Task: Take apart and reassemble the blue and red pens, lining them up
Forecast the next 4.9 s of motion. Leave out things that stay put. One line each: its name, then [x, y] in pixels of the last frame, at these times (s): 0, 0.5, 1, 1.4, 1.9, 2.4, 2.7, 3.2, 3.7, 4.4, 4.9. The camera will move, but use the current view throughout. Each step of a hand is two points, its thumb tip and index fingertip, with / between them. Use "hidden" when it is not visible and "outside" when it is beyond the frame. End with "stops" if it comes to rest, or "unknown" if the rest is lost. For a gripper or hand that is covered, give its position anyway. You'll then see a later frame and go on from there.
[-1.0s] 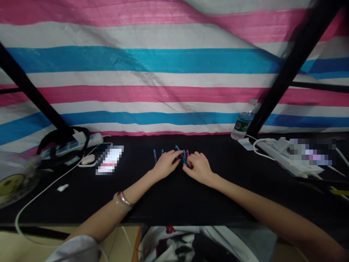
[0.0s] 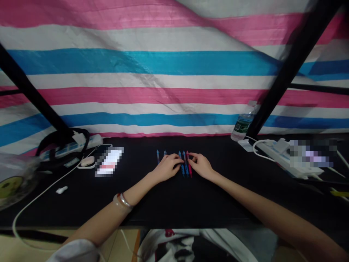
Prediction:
blue pen: [165, 153] [165, 153] [165, 153] [165, 153] [165, 153] [165, 155] [166, 155] [170, 148] [180, 158] [180, 154] [188, 149]
left hand: [180, 165]/[185, 163] [180, 167]/[186, 164] [185, 168]/[188, 161] [185, 169]/[187, 161] [183, 165]/[185, 158] [168, 157]/[163, 156] [168, 157]/[165, 159] [172, 151]/[171, 150] [181, 161]/[182, 157] [180, 156]/[180, 154] [174, 150]/[174, 148]
right hand: [189, 160]/[188, 154] [189, 160]/[186, 154] [188, 161]/[186, 154] [188, 162]/[185, 155] [188, 160]/[186, 153] [189, 159]/[186, 153] [190, 158]/[187, 153] [192, 153]/[188, 151] [195, 149]/[190, 158] [195, 147]/[194, 156] [203, 144]/[201, 155]

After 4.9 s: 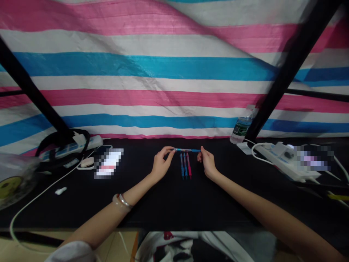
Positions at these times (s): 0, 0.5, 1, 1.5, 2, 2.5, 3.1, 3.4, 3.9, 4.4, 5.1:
blue pen: [188, 151] [187, 151] [187, 152] [187, 152] [185, 152] [184, 152] [179, 152] [180, 152] [184, 154] stops
left hand: [174, 152]/[174, 150] [172, 151]/[174, 153] [172, 151]/[174, 156] [173, 151]/[176, 157] [171, 149]/[175, 156] [170, 149]/[174, 155] [166, 146]/[170, 155] [168, 146]/[169, 158] [172, 149]/[171, 161] [173, 152]/[176, 151] [173, 153]/[174, 160]
right hand: [202, 146]/[201, 157] [201, 146]/[201, 158] [201, 146]/[202, 159] [200, 146]/[202, 159] [199, 147]/[198, 159] [198, 148]/[196, 158] [191, 153]/[190, 153] [191, 155]/[187, 152] [194, 156]/[189, 152] [194, 156]/[190, 153] [196, 156]/[192, 155]

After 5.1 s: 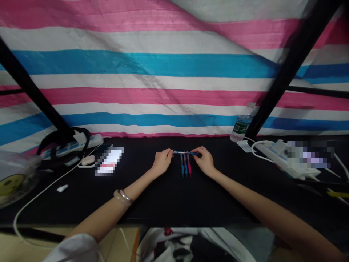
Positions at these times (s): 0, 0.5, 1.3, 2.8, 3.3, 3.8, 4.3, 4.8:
blue pen: [185, 153] [177, 148] [175, 147] [177, 149] [177, 151] [181, 151] stops
left hand: [172, 151]/[173, 158] [167, 145]/[166, 154] [167, 148]/[169, 152] [167, 148]/[165, 154] [167, 147]/[167, 153] [166, 148]/[168, 152] stops
right hand: [195, 154]/[191, 152] [196, 153]/[194, 151] [198, 146]/[199, 145] [197, 153]/[195, 151] [196, 155]/[191, 152] [192, 155]/[190, 152] stops

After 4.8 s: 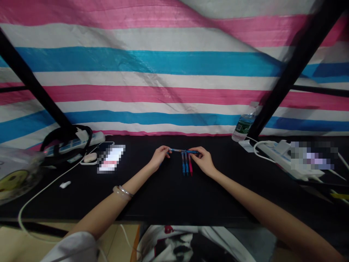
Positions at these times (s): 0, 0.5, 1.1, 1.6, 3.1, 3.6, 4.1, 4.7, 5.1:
left hand: [169, 149]/[171, 150] [169, 149]/[171, 150] [170, 147]/[171, 150] [172, 148]/[172, 150] [171, 148]/[171, 148] [170, 148]/[171, 148] [171, 147]/[171, 149] [169, 145]/[168, 146] [169, 144]/[166, 141]
right hand: [192, 154]/[189, 151] [191, 154]/[189, 151] [191, 153]/[189, 151] [190, 152]/[189, 153] [196, 148]/[198, 158] unknown

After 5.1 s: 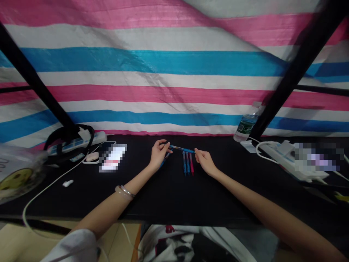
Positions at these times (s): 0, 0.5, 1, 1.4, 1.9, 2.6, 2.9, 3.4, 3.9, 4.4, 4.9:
blue pen: [182, 149] [177, 148] [175, 153] [169, 155] [167, 157] [167, 158] [174, 159] [176, 156] [181, 156] [179, 162] [179, 163]
left hand: [170, 144]/[167, 141] [173, 144]/[169, 143] [173, 145]/[168, 137] [169, 143]/[167, 139] [166, 142]/[165, 140] [166, 142]/[166, 140] [175, 146]/[173, 142] [174, 145]/[171, 142] [180, 158]/[186, 155] [178, 164]/[182, 163] [177, 165]/[182, 164]

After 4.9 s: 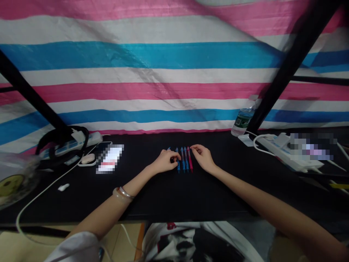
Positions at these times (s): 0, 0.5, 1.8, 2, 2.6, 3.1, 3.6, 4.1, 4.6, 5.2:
blue pen: [168, 149] [168, 149] [168, 149] [168, 149] [168, 150] [169, 142] [175, 143] [180, 148] stops
left hand: [176, 163]/[181, 162] [177, 163]/[181, 158] [178, 161]/[182, 156] [178, 160]/[182, 156] [169, 153]/[165, 154] [170, 143]/[167, 144] [173, 149]/[176, 148] [177, 153]/[179, 152] [177, 152]/[178, 147] [178, 152]/[177, 150]
right hand: [193, 149]/[190, 149] [192, 151]/[189, 149] [189, 155]/[188, 150] [189, 155]/[188, 150] [188, 155]/[187, 150] [190, 152]/[188, 149] [194, 148]/[193, 139] [195, 149]/[188, 141] [191, 152]/[185, 146] [192, 152]/[185, 148]

